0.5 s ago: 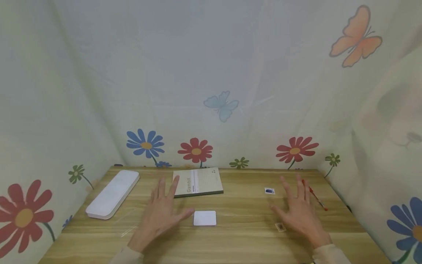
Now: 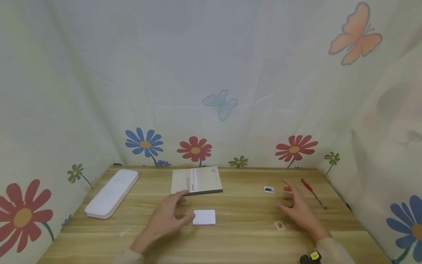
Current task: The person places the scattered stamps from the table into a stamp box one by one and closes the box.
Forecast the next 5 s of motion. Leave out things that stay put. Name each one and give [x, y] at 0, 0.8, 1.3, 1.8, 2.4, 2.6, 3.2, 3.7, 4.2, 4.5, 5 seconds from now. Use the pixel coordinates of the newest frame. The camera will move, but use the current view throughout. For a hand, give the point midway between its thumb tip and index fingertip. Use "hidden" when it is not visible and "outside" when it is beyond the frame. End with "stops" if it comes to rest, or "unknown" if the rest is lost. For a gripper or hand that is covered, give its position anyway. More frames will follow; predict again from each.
white stamp with blue picture: [269, 189] [269, 189] [269, 189] [267, 192] [268, 193] [268, 193] [268, 190] [262, 187] [248, 182] [235, 185] [214, 198]
left hand: [189, 200] [196, 215] stops
right hand: [273, 189] [268, 187] [264, 187] [264, 190] [264, 192] [263, 192] [265, 186] [259, 184] [245, 179] [232, 182] [212, 193]

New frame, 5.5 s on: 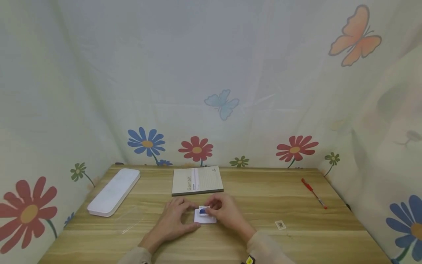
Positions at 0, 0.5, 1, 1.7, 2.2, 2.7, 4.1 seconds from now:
right hand: [202, 206] [198, 211] [198, 210] [202, 196] [226, 180] [248, 177] [277, 209]

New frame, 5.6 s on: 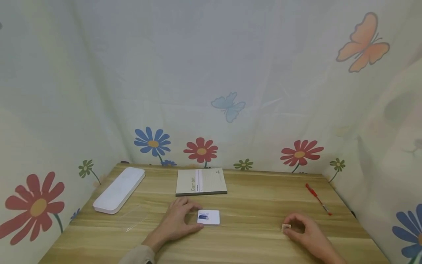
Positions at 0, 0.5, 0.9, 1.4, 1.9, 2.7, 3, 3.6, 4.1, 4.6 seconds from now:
beige stamp with brown picture: [286, 228] [282, 220] [274, 215] [249, 206] [228, 208] [215, 216] stops
right hand: [278, 224] [277, 216] [268, 211] [244, 202] [223, 204] [211, 211] [211, 211] [213, 206] [214, 213] [212, 214]

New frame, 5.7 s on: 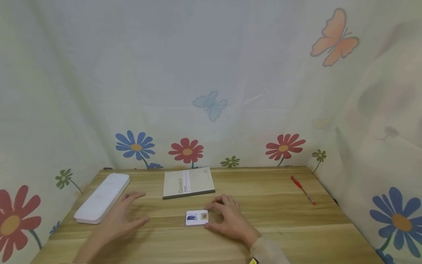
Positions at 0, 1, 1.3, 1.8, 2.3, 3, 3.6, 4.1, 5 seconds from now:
clear plastic box lid: [118, 226] [118, 226] [120, 227] [121, 227] [146, 215] [197, 214] stops
left hand: [146, 203] [121, 221] [123, 223] [124, 224] [147, 211] [194, 209] [197, 209] [194, 211] [187, 216]

